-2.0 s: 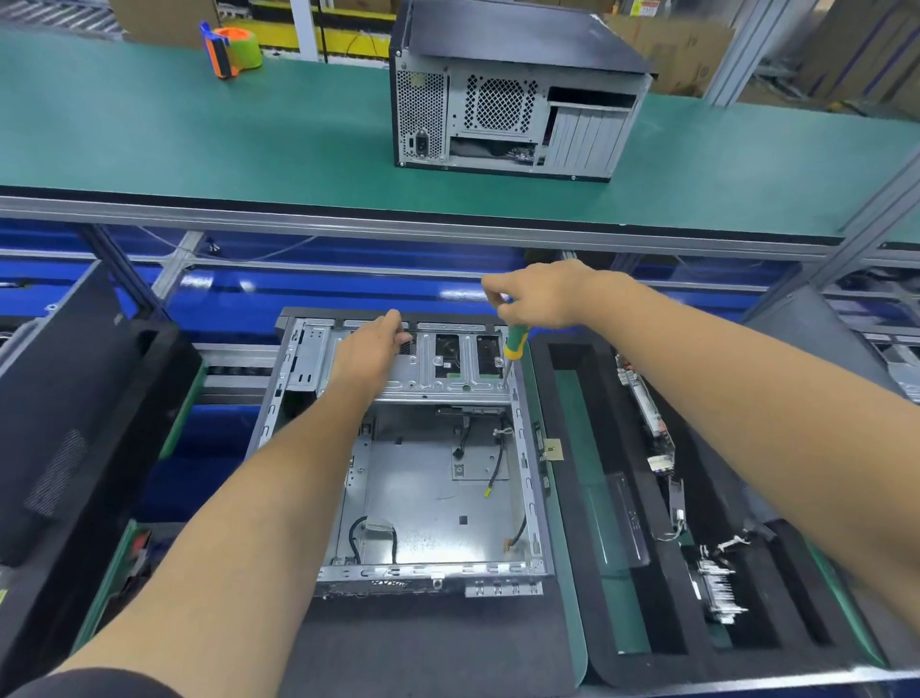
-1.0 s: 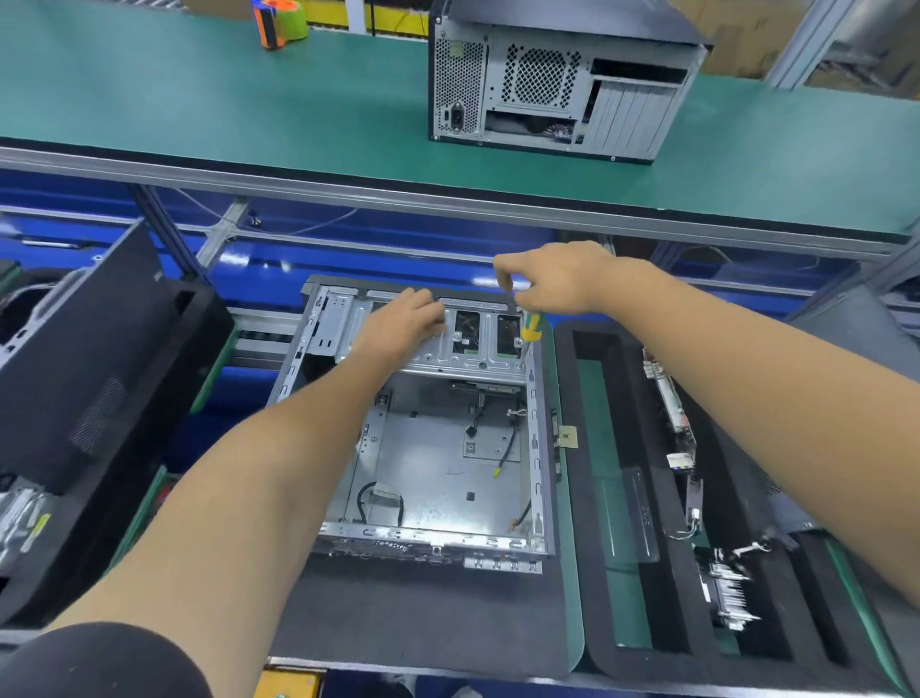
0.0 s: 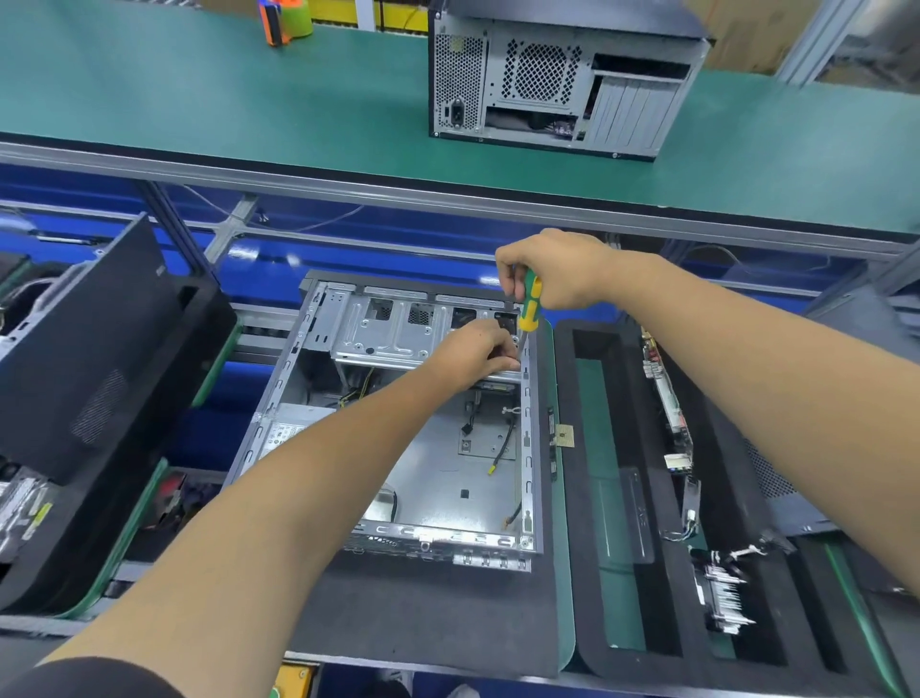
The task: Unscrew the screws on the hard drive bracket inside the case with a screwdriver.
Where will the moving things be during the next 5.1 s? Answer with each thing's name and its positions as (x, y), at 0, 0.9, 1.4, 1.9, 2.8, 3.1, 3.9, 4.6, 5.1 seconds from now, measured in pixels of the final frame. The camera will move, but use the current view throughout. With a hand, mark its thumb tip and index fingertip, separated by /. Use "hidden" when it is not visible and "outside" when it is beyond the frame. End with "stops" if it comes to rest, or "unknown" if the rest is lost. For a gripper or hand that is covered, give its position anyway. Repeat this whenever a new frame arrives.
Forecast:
left hand: (515, 365)/(506, 359) (516, 358)/(510, 350) (517, 356)/(509, 348) (502, 353)/(496, 354) (504, 353)/(504, 352) (512, 355)/(510, 353) (496, 339)/(499, 342) stops
right hand: (554, 288)/(515, 294) (555, 289)/(520, 290) (555, 284)/(519, 287) (557, 286)/(522, 288) (552, 291)/(522, 285) (538, 294)/(525, 280) (518, 287)/(532, 288) (543, 304)/(531, 296) (545, 302)/(522, 290)

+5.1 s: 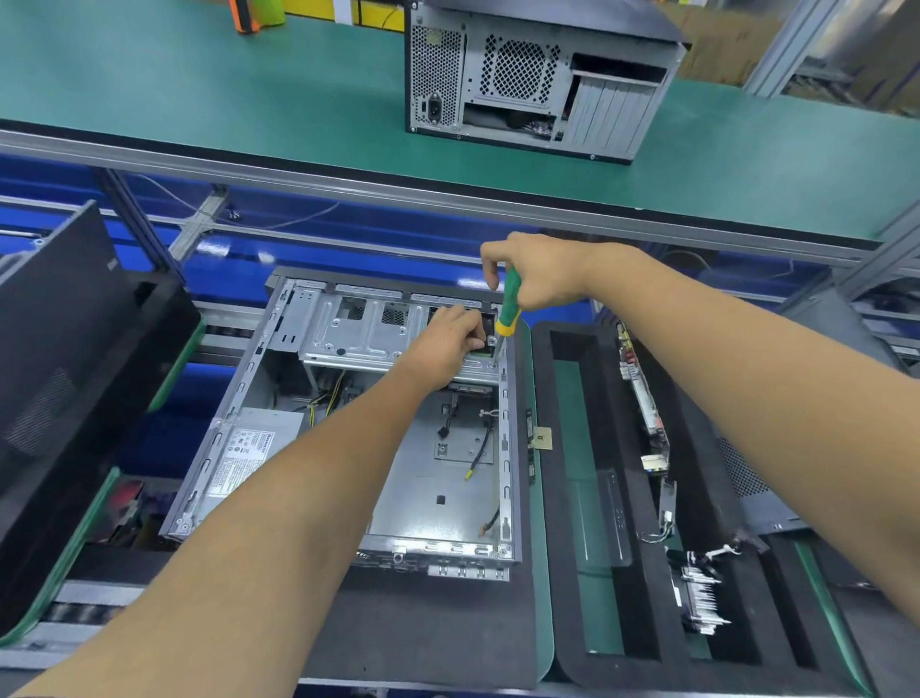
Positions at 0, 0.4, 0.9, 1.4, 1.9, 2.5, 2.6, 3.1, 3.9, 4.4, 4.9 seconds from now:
green and yellow screwdriver: (506, 322) (510, 322) (508, 323) (505, 327) (500, 321) (496, 320) (502, 322) (498, 319) (521, 312) (525, 309) (485, 297)
left hand: (475, 338)/(475, 340) (474, 339)/(475, 340) (473, 339)/(475, 340) (491, 354)/(477, 348) (487, 362)/(484, 352) (491, 368)/(484, 362) (492, 366)/(483, 362) (491, 364)/(482, 363) (486, 351)/(485, 346) (473, 347)/(468, 359) (420, 315)/(420, 312)
right hand: (524, 302)/(501, 289) (527, 299)/(504, 287) (522, 307)/(507, 288) (494, 281)/(503, 281) (513, 295)/(492, 284) (488, 296)/(505, 288) (504, 296)/(505, 293) (498, 312)/(496, 298) (520, 296)/(528, 285) (526, 290)/(536, 280) (490, 274)/(497, 266)

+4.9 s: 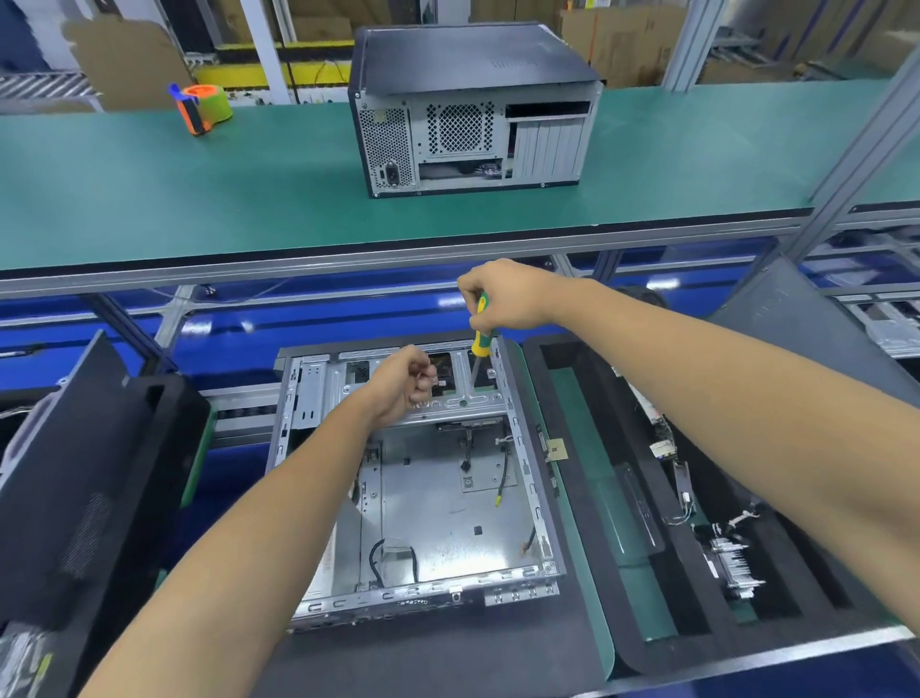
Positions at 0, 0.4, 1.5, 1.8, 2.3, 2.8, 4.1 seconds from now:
green and yellow screwdriver: (480, 344) (440, 339) (427, 338) stops
right hand: (480, 323)/(484, 315) (439, 323)/(443, 313) (411, 308)/(427, 306) (410, 322)/(416, 317) (412, 320)/(419, 314) (414, 331)/(406, 313) (437, 324)/(418, 324)

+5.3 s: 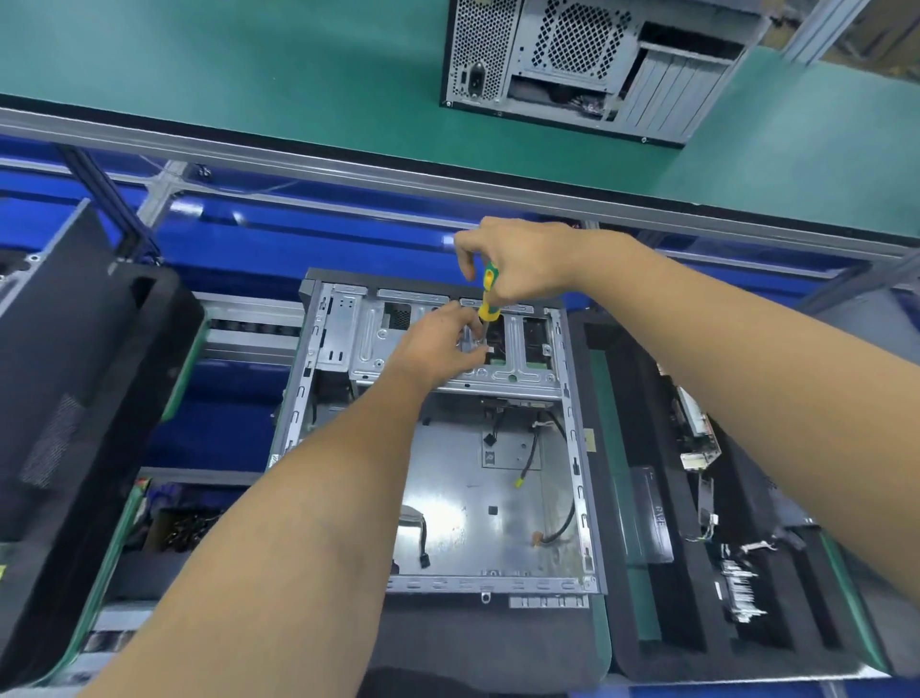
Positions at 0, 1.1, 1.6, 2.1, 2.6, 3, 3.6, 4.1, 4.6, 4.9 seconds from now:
right hand: (486, 294)/(472, 276) (492, 257)/(494, 256) (508, 263)/(494, 260) (519, 269)/(489, 253) (503, 284)/(487, 256) (511, 283)/(487, 257) (491, 263)/(496, 248) (486, 266)/(498, 258) (489, 257)/(500, 258) (512, 287)/(475, 267)

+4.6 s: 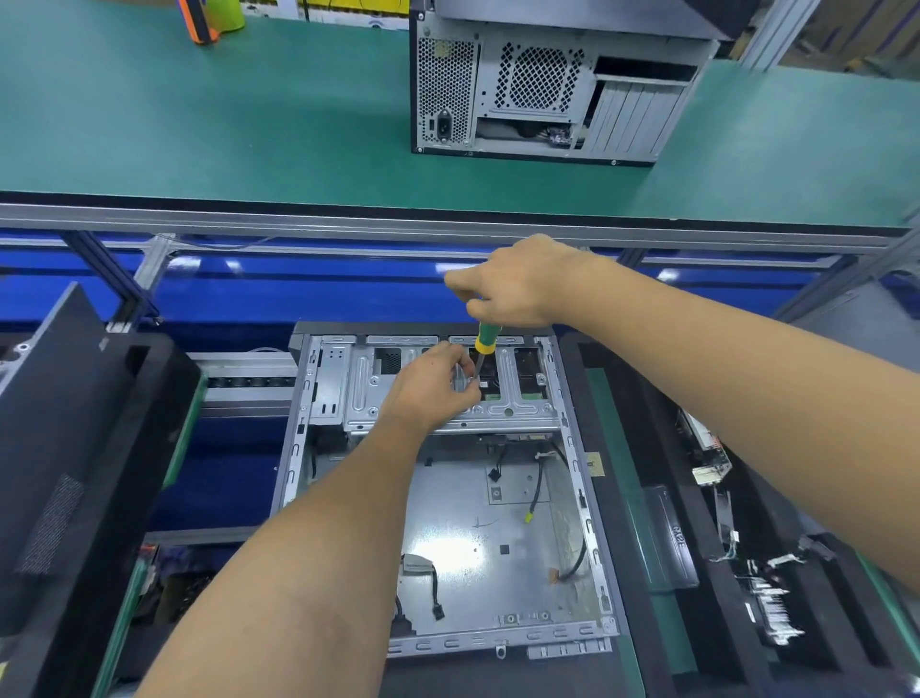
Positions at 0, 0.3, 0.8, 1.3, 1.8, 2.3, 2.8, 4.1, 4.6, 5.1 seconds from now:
green and yellow screwdriver: (486, 340) (483, 343) (486, 343) (485, 334) (495, 343) (518, 361) (529, 367) (558, 362) (561, 357) (624, 393)
left hand: (476, 384)/(467, 378) (477, 383)/(468, 378) (476, 383)/(466, 378) (475, 386)/(467, 377) (475, 386)/(468, 383) (471, 384)/(463, 374) (478, 380)/(470, 373) (479, 379)/(469, 374) (481, 356)/(462, 374) (535, 392)/(539, 399)
right hand: (470, 298)/(481, 297) (496, 325)/(457, 309) (494, 327)/(470, 308) (482, 308)/(483, 296) (491, 316)/(491, 306) (512, 334)/(515, 324) (519, 341)/(525, 330) (554, 332)/(564, 323) (563, 328)/(574, 319) (660, 395)/(656, 404)

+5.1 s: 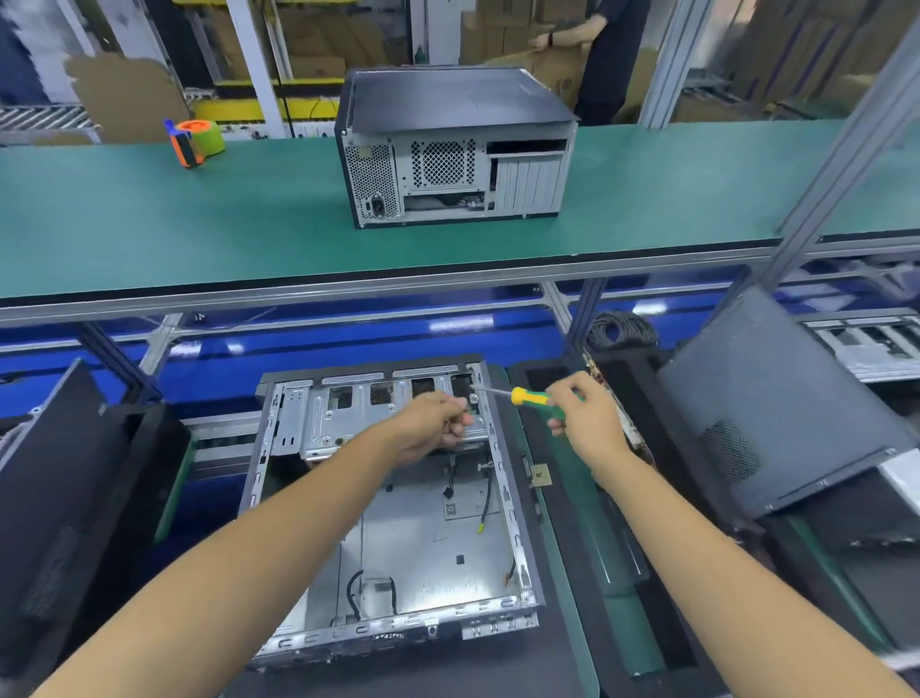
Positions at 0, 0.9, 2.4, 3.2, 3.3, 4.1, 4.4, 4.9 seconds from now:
green and yellow screwdriver: (529, 397) (629, 447) (439, 350) (411, 373) (411, 374) (405, 383) stops
left hand: (462, 407)/(466, 413) (615, 469)/(603, 492) (423, 403)/(427, 397) (413, 421)/(412, 418) stops
right hand: (559, 395)/(555, 402) (650, 465)/(650, 460) (438, 322)/(452, 321) (396, 343)/(408, 342) (395, 343)/(411, 341) (385, 350)/(408, 348) (386, 354)/(403, 351) (391, 347)/(415, 349)

